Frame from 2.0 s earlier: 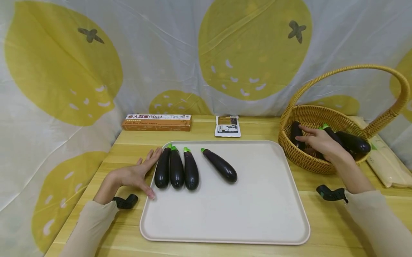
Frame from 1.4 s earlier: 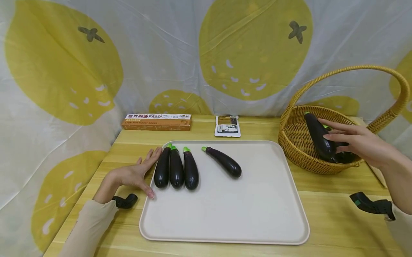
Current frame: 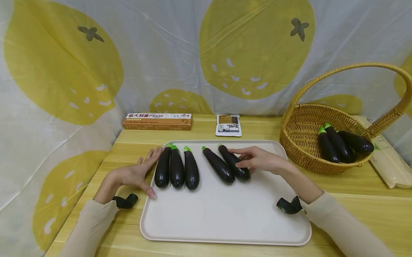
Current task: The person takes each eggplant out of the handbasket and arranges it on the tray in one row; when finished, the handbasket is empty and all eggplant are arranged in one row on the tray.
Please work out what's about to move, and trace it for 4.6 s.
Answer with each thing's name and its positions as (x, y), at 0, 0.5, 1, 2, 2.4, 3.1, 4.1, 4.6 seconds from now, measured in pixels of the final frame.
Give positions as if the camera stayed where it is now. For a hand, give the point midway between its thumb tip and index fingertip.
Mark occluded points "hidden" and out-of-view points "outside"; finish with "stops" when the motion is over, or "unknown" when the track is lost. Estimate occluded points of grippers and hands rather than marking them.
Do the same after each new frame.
dark purple eggplant with green stem: (220, 166) (211, 170) (207, 170) stops
dark purple eggplant with green stem: (235, 163) (224, 168) (220, 170) stops
dark purple eggplant with green stem: (356, 142) (356, 142) (356, 142) (356, 142) (356, 142) (356, 142) (339, 144) (339, 143)
right hand: (228, 159) (217, 163) (214, 164) (233, 157) (276, 143) (333, 125) (325, 132) (330, 133)

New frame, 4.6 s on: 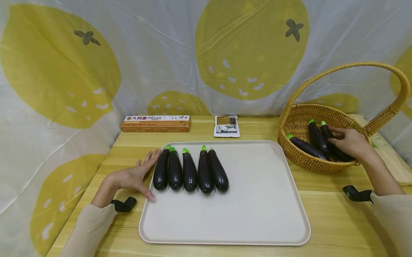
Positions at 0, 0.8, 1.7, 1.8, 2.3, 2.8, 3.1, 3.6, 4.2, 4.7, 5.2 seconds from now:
dark purple eggplant with green stem: (335, 142) (335, 143) (329, 137) (326, 141) (281, 160) (245, 166) (237, 166) (236, 167) (235, 169) stops
right hand: (327, 132) (326, 133) (327, 126) (324, 131) (275, 147) (235, 155) (227, 156) (226, 157) (227, 159) (226, 160) (254, 144)

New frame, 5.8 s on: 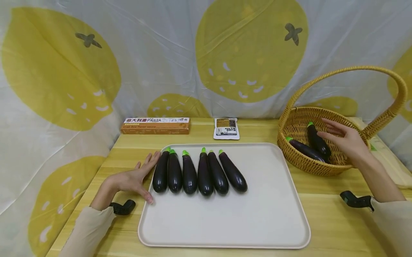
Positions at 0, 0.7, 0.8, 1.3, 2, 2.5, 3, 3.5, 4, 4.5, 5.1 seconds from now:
dark purple eggplant with green stem: (319, 141) (317, 141) (317, 140) (316, 141) (316, 141) (316, 134) (319, 137) (296, 162) (253, 166) (250, 170) (248, 173)
right hand: (316, 124) (317, 135) (315, 136) (315, 137) (314, 135) (314, 130) (322, 131) (299, 156) (250, 161) (245, 166) (245, 168)

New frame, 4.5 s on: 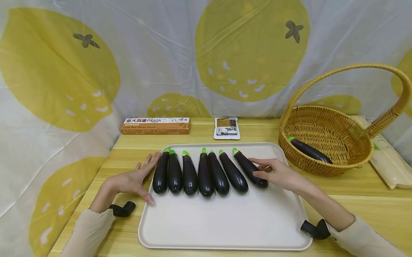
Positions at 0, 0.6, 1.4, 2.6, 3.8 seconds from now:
right hand: (246, 166) (245, 169) (295, 140) (305, 146) (309, 142)

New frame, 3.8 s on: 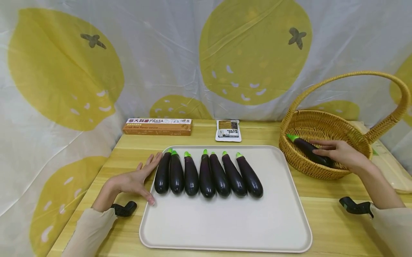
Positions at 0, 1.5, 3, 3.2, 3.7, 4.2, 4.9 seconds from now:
dark purple eggplant with green stem: (311, 151) (312, 153) (275, 165) (270, 169) (269, 174) (264, 176) (264, 176)
right hand: (309, 146) (308, 146) (269, 159) (262, 162) (260, 169) (258, 171) (257, 172)

